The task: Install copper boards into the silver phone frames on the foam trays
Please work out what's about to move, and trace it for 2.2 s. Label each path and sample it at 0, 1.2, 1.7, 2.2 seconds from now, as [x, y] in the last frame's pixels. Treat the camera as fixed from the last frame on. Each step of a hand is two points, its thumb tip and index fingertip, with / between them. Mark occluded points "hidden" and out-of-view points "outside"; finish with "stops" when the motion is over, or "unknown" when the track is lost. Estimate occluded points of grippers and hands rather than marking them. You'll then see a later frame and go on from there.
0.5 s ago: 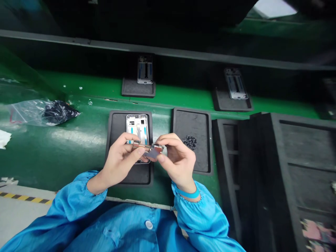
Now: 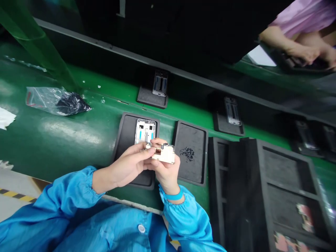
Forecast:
copper circuit board with flex cable: [164, 153] [149, 126] stops
left hand: [157, 147]/[158, 152] [151, 156]/[153, 157] [151, 156]/[150, 157] [152, 155]/[152, 155]
right hand: [150, 160]/[149, 148] [150, 129]/[150, 123] [149, 129]/[149, 123] [149, 128]/[152, 125]

